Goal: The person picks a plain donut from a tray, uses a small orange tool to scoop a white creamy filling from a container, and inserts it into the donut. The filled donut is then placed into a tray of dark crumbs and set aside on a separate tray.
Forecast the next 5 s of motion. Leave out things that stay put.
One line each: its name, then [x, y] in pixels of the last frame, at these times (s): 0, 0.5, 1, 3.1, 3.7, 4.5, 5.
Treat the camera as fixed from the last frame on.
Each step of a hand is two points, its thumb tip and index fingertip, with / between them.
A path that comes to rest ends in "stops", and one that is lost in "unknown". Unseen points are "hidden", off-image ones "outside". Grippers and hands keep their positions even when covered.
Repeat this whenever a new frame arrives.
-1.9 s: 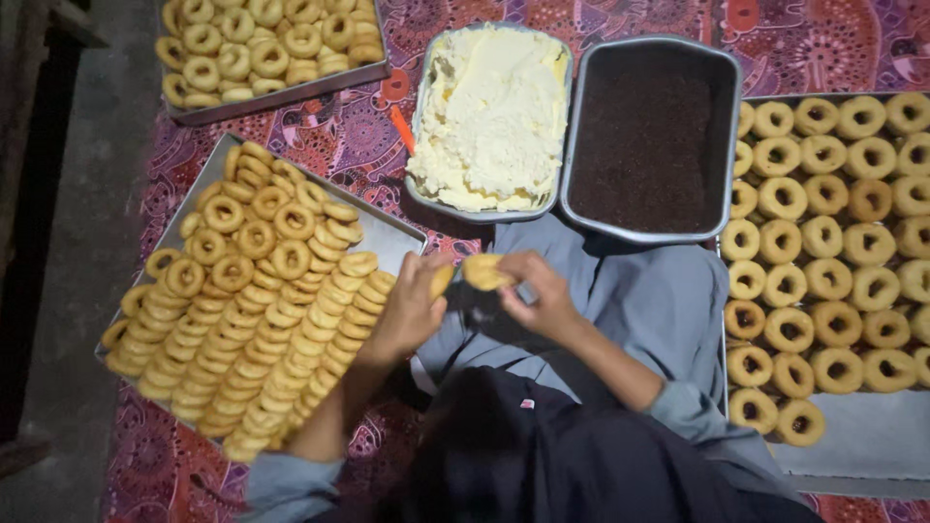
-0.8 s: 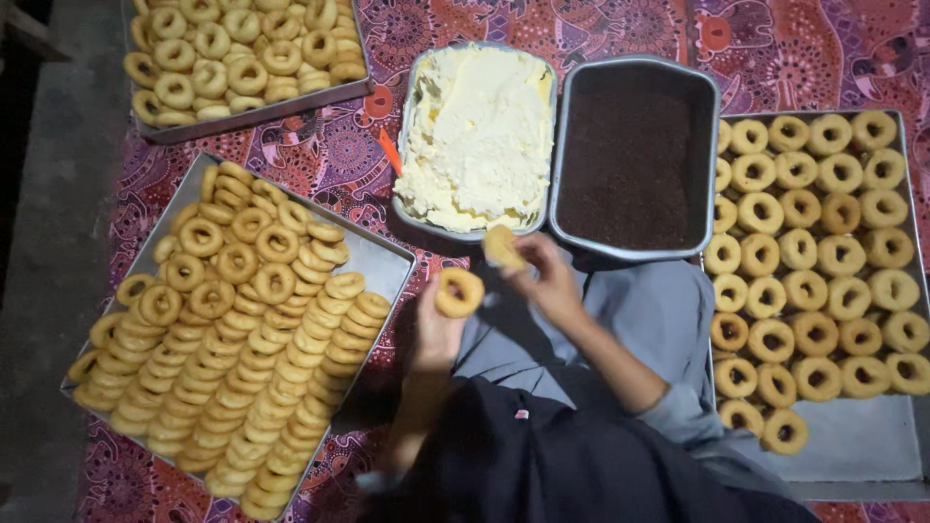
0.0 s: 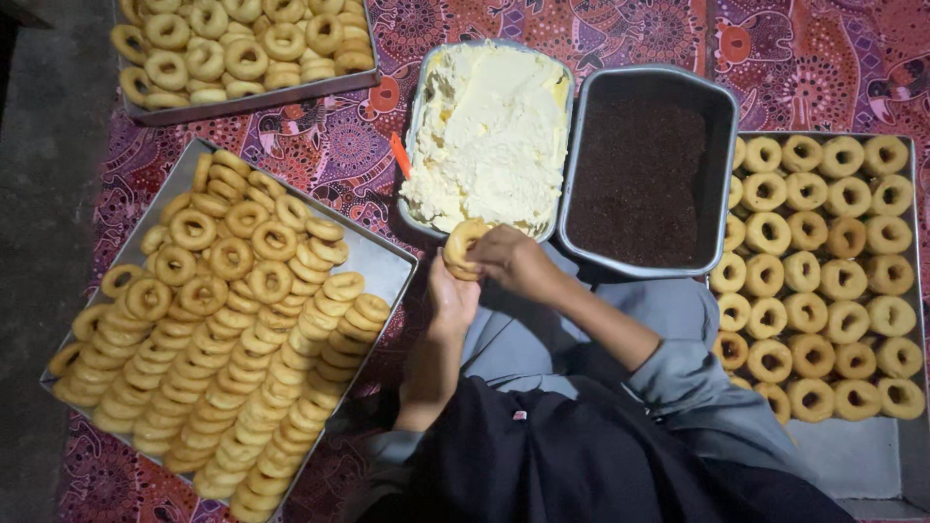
golden ring donut: [468, 243] [487, 243] [536, 249] [878, 319] [875, 486] [813, 477] [800, 482]
golden ring donut: [461, 264] [470, 264] [495, 264] [778, 335] [793, 486] hidden hidden
left hand: [439, 250]/[462, 237] [453, 252]/[472, 233] [479, 254]/[492, 238] [621, 212]/[616, 181] [493, 249]/[489, 231] [316, 283]/[309, 274] [379, 295]/[369, 287]
right hand: [489, 256]/[482, 242] [489, 260]/[486, 245] [531, 275]/[528, 244] [788, 337]/[804, 328] [794, 471]/[781, 446] [760, 458]/[774, 451] [772, 474]/[782, 452]

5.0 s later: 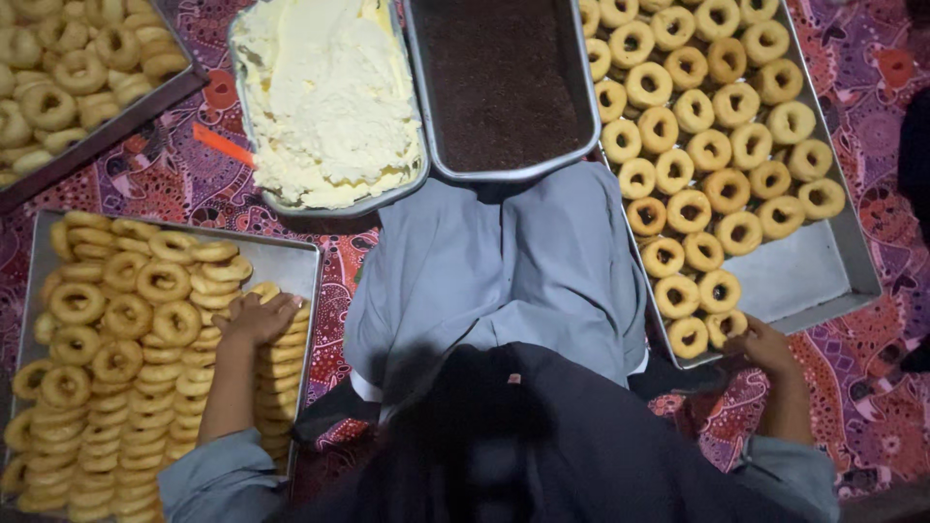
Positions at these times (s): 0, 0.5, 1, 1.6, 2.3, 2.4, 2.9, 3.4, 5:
golden ring donut: hidden [333, 283] [488, 267] [385, 268] [343, 187] [333, 239] [331, 237] [375, 202] [702, 189]
golden ring donut: hidden [331, 297] [434, 277] [391, 281] [357, 250] [359, 254] [358, 251] [367, 232] [687, 212]
left hand: [297, 303]/[288, 298] [323, 271]/[342, 278] [418, 266]/[440, 249] [366, 265]/[379, 252] [322, 252]/[346, 234] [326, 246]/[348, 224] [330, 246]/[349, 221] [333, 236]/[358, 209] [405, 194]/[407, 189]
right hand: [718, 326]/[724, 303] [689, 268]/[717, 253] [480, 263]/[474, 242] [409, 291]/[392, 261] [361, 210]/[344, 197] [362, 243]/[343, 229] [365, 244]/[346, 230] [393, 231]/[372, 214] [709, 197]/[709, 192]

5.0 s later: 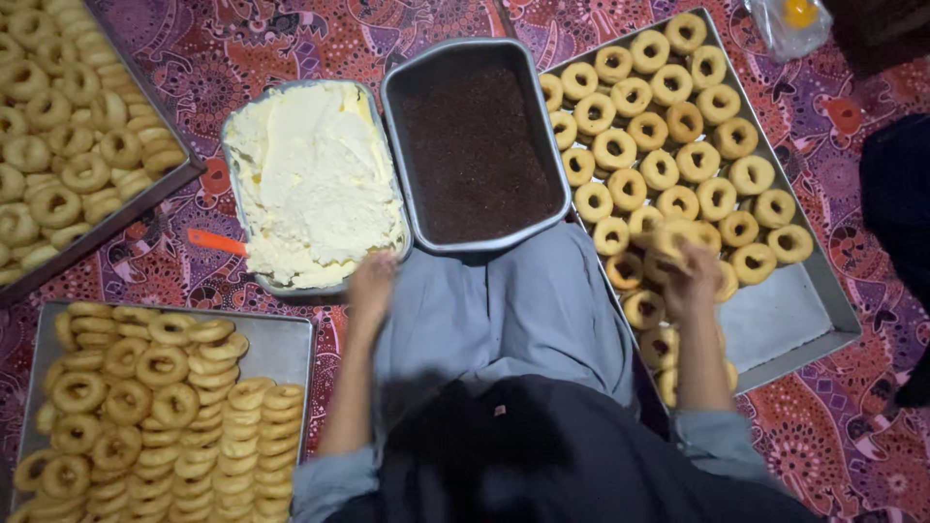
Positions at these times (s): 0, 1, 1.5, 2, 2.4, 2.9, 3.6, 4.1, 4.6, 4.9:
golden ring donut: [676, 241] [727, 324] stops
golden ring donut: hidden [269, 356] [353, 345] [308, 305] [310, 280] [322, 295] [503, 187] [464, 174] [688, 247] [773, 351]
golden ring donut: hidden hidden [343, 345] [344, 311] [346, 299] [352, 300] [463, 197] [462, 196] [672, 264] hidden
left hand: [389, 260]/[391, 255] [277, 358]/[241, 354] [327, 343]/[326, 328] [311, 315]/[335, 289] [316, 310]/[334, 281] [321, 298]/[340, 272] [462, 205]/[454, 201] [448, 192]/[464, 176] [425, 235]/[406, 212] [277, 378]/[248, 368]
right hand: [684, 248]/[684, 241] [643, 262]/[656, 249] [356, 356]/[363, 344] [331, 309]/[321, 297] [337, 294]/[327, 280] [352, 296]/[344, 282] [519, 193]/[513, 185] [481, 188]/[488, 164] [692, 259]/[700, 254] [772, 337]/[780, 321]

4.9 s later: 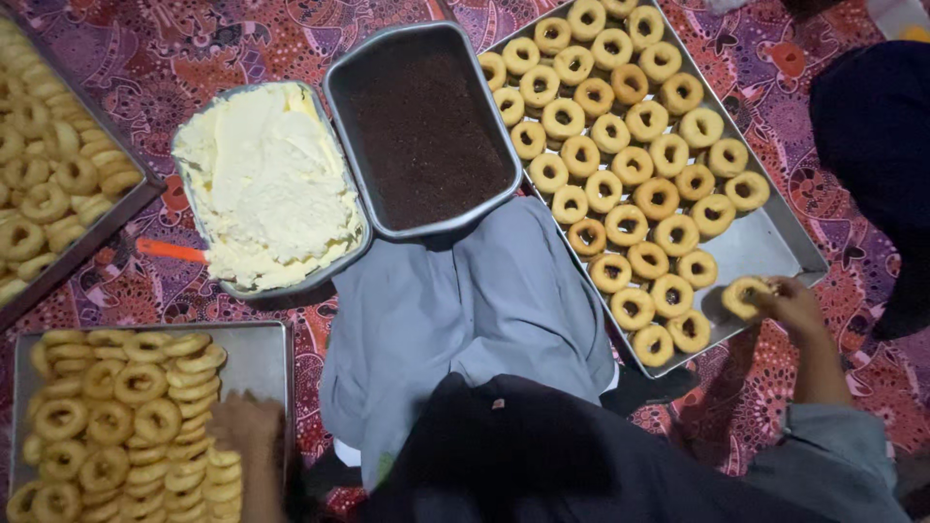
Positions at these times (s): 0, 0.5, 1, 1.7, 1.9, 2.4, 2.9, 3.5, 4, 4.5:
golden ring donut: [745, 298] [714, 300] [725, 313] stops
golden ring donut: hidden hidden [336, 338] [288, 282] [295, 243] [292, 267] [305, 292] [460, 174] [426, 167] [708, 213]
golden ring donut: hidden hidden hidden [325, 325] [325, 305] [326, 300] [331, 305] [425, 198] [430, 188] [694, 230]
left hand: [268, 388]/[240, 382] [264, 414]/[250, 407] [330, 337]/[313, 334] [293, 327]/[309, 311] [294, 315]/[312, 295] [297, 315]/[313, 289] [309, 300]/[324, 276] [422, 190]/[421, 192] [416, 180]/[431, 164] [347, 263]/[348, 257]
right hand: [745, 285]/[752, 269] [704, 295]/[700, 263] [485, 300]/[466, 286] [323, 303]/[306, 299] [312, 273]/[297, 260] [319, 282]/[304, 273] [336, 291]/[321, 283] [483, 174]/[471, 161] [441, 169]/[448, 139] [701, 224]/[708, 221]

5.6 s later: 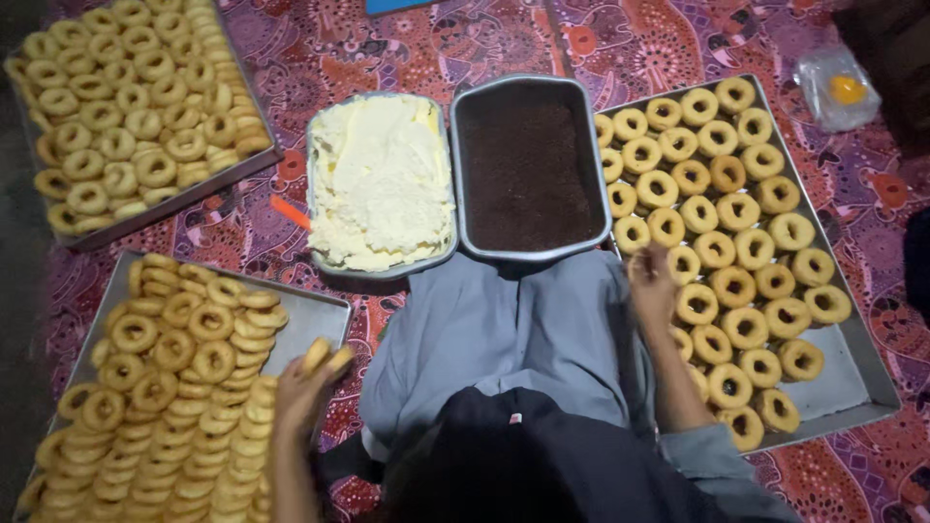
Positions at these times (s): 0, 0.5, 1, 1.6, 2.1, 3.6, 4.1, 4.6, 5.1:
golden ring donut: [339, 360] [420, 298] [356, 253] [344, 283] [387, 259] [526, 178] [740, 298] [813, 388] [804, 388]
golden ring donut: [315, 356] [418, 316] [386, 295] [381, 300] [400, 290] [517, 212] [722, 323] hidden hidden
left hand: [336, 366]/[332, 355] [396, 314]/[427, 302] [356, 301]/[380, 286] [361, 294]/[379, 276] [372, 294]/[391, 274] [504, 204]/[518, 192] [492, 217]/[495, 211] [443, 256]/[447, 245] [304, 353]/[292, 345]
right hand: [630, 265]/[647, 248] [434, 309]/[435, 277] [388, 279]/[375, 260] [378, 287]/[372, 272] [403, 283]/[400, 263] [536, 191]/[552, 165] [747, 316]/[749, 313] [813, 381]/[810, 370] [795, 367]/[805, 362]

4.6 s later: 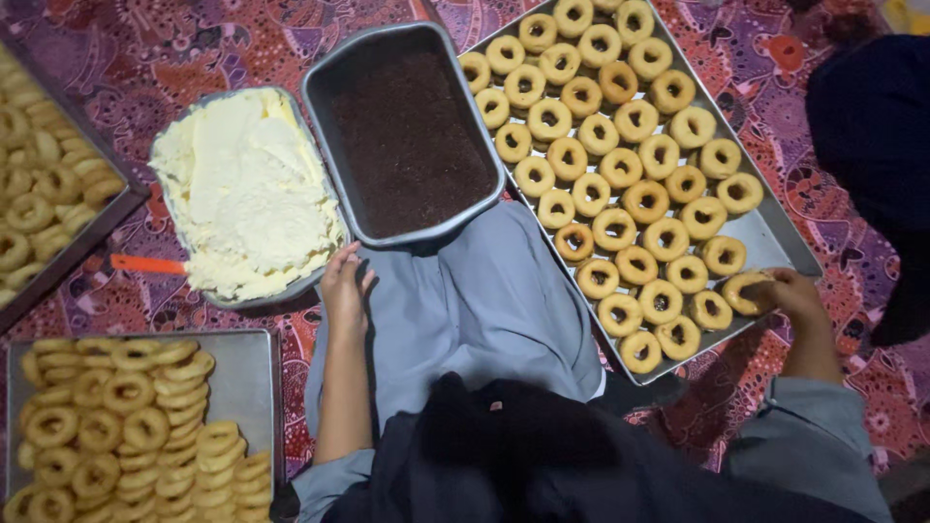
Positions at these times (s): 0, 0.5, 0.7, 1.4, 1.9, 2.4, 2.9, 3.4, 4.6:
golden ring donut: [748, 292] [738, 297] [734, 305] [713, 344] stops
golden ring donut: hidden hidden [224, 453] [363, 341] [326, 318] [307, 341] [294, 285] [285, 318] [316, 285]
golden ring donut: hidden hidden hidden [344, 360] [329, 333] [309, 333] [323, 319] [321, 325] [333, 302]
left hand: [353, 259]/[355, 246] [248, 393]/[233, 388] [273, 461]/[243, 441] [316, 359]/[349, 330] [299, 343]/[320, 314] [309, 345]/[310, 321] [302, 337]/[318, 316] [309, 331]/[314, 308] [319, 308]/[325, 283]
right hand: [753, 279]/[750, 268] [733, 271]/[743, 262] [751, 253]/[782, 236] [361, 334]/[354, 314] [334, 328]/[314, 300] [313, 343]/[306, 326] [309, 310]/[295, 301] [300, 324]/[287, 313] [339, 297]/[329, 283]

